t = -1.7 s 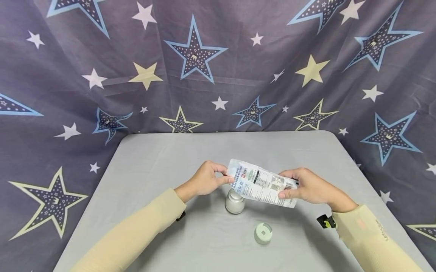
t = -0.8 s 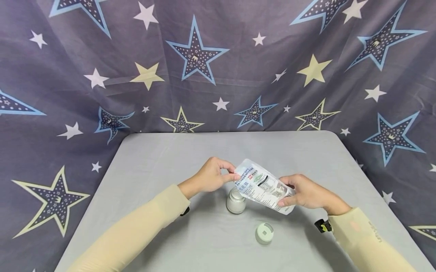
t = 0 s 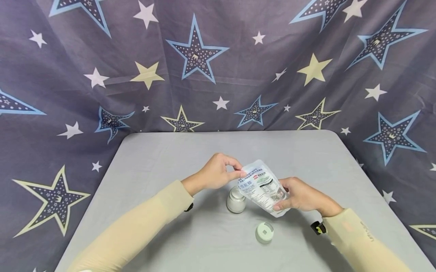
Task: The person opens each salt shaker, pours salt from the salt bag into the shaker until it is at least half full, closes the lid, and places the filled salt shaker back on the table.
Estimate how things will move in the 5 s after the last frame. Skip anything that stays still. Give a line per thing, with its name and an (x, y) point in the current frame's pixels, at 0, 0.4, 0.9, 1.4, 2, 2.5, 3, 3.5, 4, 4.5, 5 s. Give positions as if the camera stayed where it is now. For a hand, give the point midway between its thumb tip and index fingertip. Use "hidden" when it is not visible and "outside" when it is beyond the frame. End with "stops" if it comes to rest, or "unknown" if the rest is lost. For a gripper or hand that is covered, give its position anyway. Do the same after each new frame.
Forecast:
white printed salt bag: (263, 188) (263, 188) (263, 189) (263, 189) (266, 189) (270, 184) (277, 178) (284, 174) stops
left hand: (239, 175) (242, 175) (246, 175) (250, 173) (257, 172) (265, 168) (273, 163) (282, 159) (283, 160) (283, 160) (274, 153)
right hand: (266, 202) (264, 202) (260, 199) (259, 199) (257, 194) (258, 188) (266, 182) (272, 176) (273, 178) (273, 179) (277, 180)

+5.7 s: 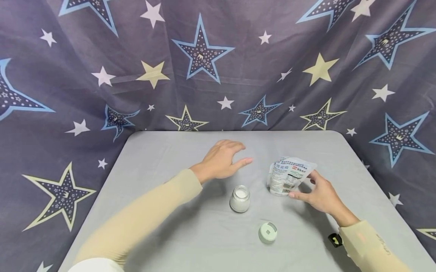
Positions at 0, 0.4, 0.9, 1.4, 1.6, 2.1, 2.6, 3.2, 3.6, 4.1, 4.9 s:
left hand: (243, 153) (230, 157) (222, 163) (216, 171) (215, 176) (215, 184) (218, 190) (219, 192) (221, 194) (223, 195) (225, 196)
right hand: (288, 181) (289, 181) (291, 183) (293, 184) (294, 186) (295, 191) (288, 203) (274, 215) (269, 220) (264, 225) (261, 231)

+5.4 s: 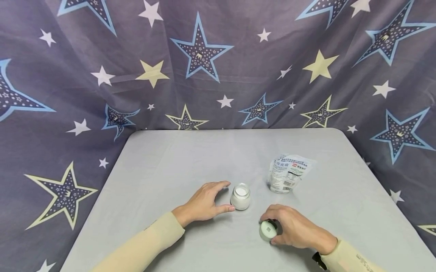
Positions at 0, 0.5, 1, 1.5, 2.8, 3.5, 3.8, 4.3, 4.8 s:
pale green shaker lid: (268, 230) (267, 226) (267, 216) (266, 209) (260, 195) (252, 188) (249, 187) (246, 187) (244, 188)
left hand: (226, 194) (228, 194) (228, 194) (232, 196) (238, 197) stops
right hand: (260, 231) (259, 225) (260, 216) (260, 208) (253, 194) (245, 187) (243, 186) (239, 186) (237, 187)

